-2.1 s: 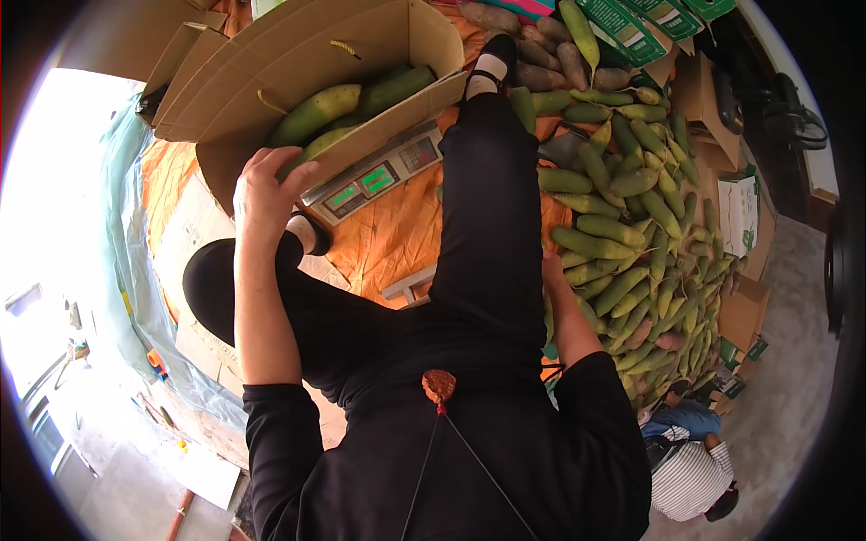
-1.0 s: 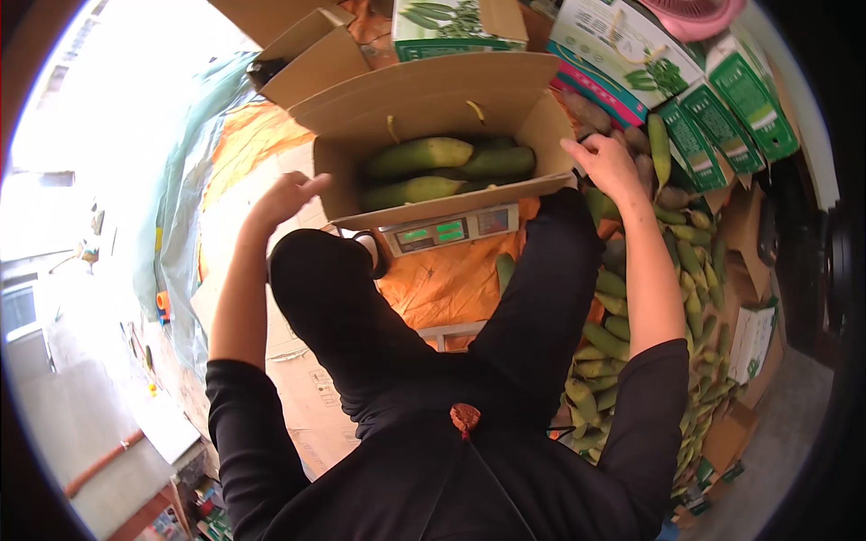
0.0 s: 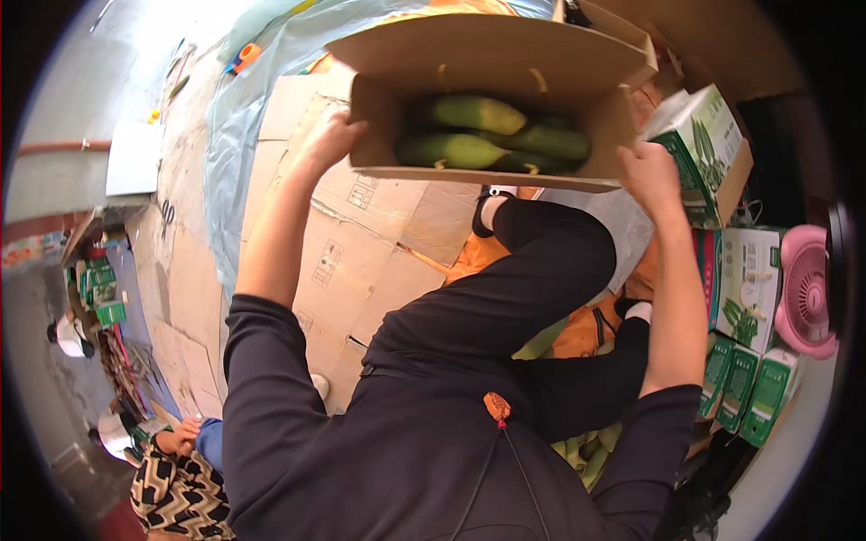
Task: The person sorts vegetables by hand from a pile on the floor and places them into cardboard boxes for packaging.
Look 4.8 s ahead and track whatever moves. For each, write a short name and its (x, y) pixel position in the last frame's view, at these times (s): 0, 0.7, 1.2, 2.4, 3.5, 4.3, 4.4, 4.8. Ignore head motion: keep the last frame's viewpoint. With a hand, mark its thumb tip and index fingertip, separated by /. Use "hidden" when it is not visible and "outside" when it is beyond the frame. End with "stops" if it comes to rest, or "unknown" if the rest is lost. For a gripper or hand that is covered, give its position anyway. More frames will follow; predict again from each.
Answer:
open cardboard box with green radishes: (490, 108) (306, 288) (324, 270) hidden hidden hidden hidden hidden
green and white radish carton: (769, 396) (769, 396) (769, 396) (769, 396) (751, 414) (746, 392) (748, 329) (648, 189)
left hand: (363, 126)/(350, 129) (246, 317)/(242, 322) (261, 211)/(257, 208) (645, 283)/(651, 280) (638, 271)/(644, 271) (645, 274)/(651, 275) (641, 281)/(647, 279) (625, 299)/(632, 295)
right hand: (620, 150)/(631, 160) (376, 263)/(386, 258) (606, 212)/(600, 206) (745, 443)/(742, 442) (737, 462)/(734, 453) (728, 468)/(729, 457) (723, 436)/(729, 423) (658, 308)/(658, 303)

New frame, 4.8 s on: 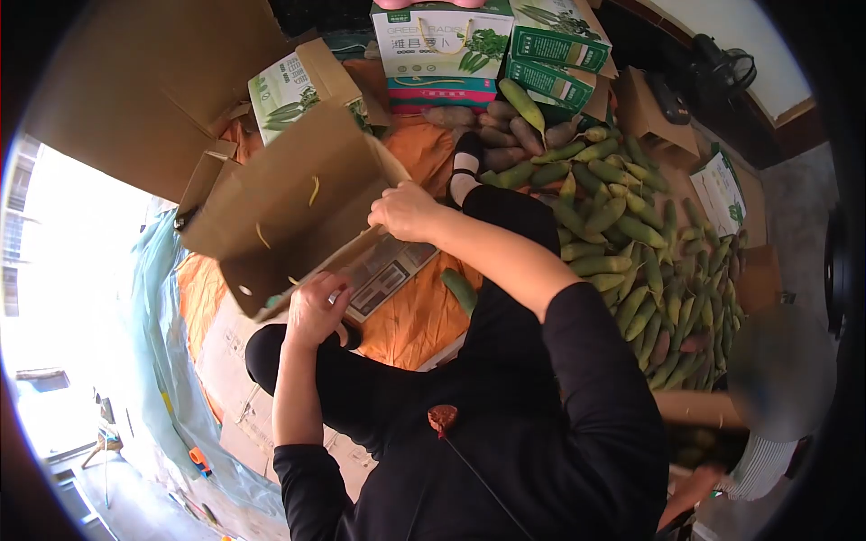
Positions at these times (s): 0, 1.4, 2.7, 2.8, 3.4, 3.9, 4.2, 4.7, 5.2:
green and white radish carton: (300, 210) (324, 216) (322, 220) (321, 218) stops
green and white radish carton: hidden (749, 312) (749, 312) (749, 312) (727, 273) (620, 209) (563, 213) (572, 211) (641, 106)
left hand: (346, 290)/(346, 279) (331, 287)/(328, 278) stops
right hand: (382, 229)/(380, 225) (526, 224)/(526, 211) (574, 327)/(574, 324) (593, 308)/(596, 301) (751, 319)/(760, 312) (668, 231)/(672, 233) (608, 248)/(608, 250) (599, 277)/(598, 274) (714, 195)/(709, 186)

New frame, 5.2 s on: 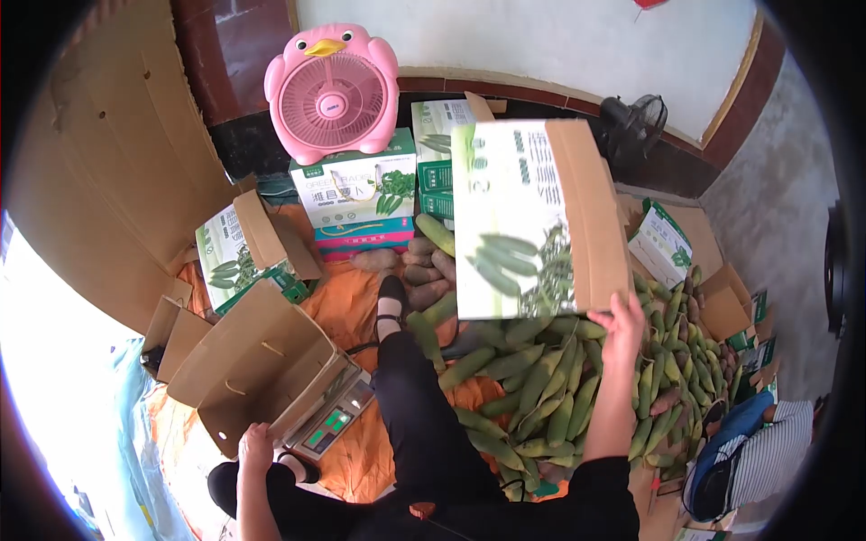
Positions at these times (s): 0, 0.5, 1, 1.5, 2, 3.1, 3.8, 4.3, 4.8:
green and white radish carton: (539, 219) (467, 119) stops
green radish: hidden hidden hidden hidden hidden hidden (388, 297) (281, 403) (304, 401)
right hand: (615, 295)/(612, 285) (516, 185)/(523, 180) (481, 401)/(479, 401) (497, 437)/(496, 435) (533, 427)/(533, 426) (582, 359)/(578, 372) (381, 320)/(367, 314) (255, 405)/(262, 402) (380, 338)/(380, 331)

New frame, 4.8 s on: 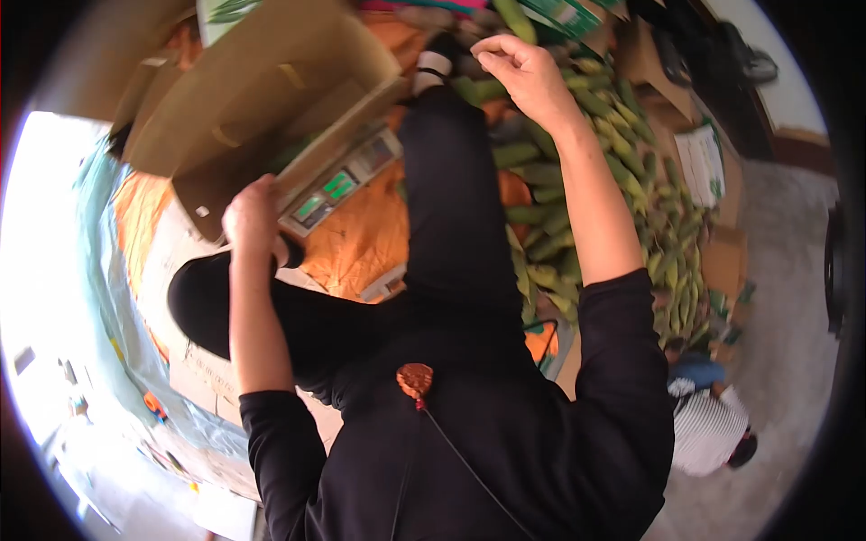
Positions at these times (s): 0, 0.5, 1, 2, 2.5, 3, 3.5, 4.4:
green and white radish carton: (264, 122) (281, 109) (276, 116) (264, 114) (257, 118) (268, 130) (279, 112) (264, 115)
green radish with long root: (558, 242) (558, 242) (596, 217) (569, 66) (263, 128) (327, 109) stops
right hand: (480, 62)/(477, 57) (544, 254)/(545, 253) (571, 212)/(579, 215) (562, 95)/(571, 61) (298, 120)/(273, 101) (369, 41)/(364, 20) (536, 223)/(540, 214) (524, 225)/(534, 204)

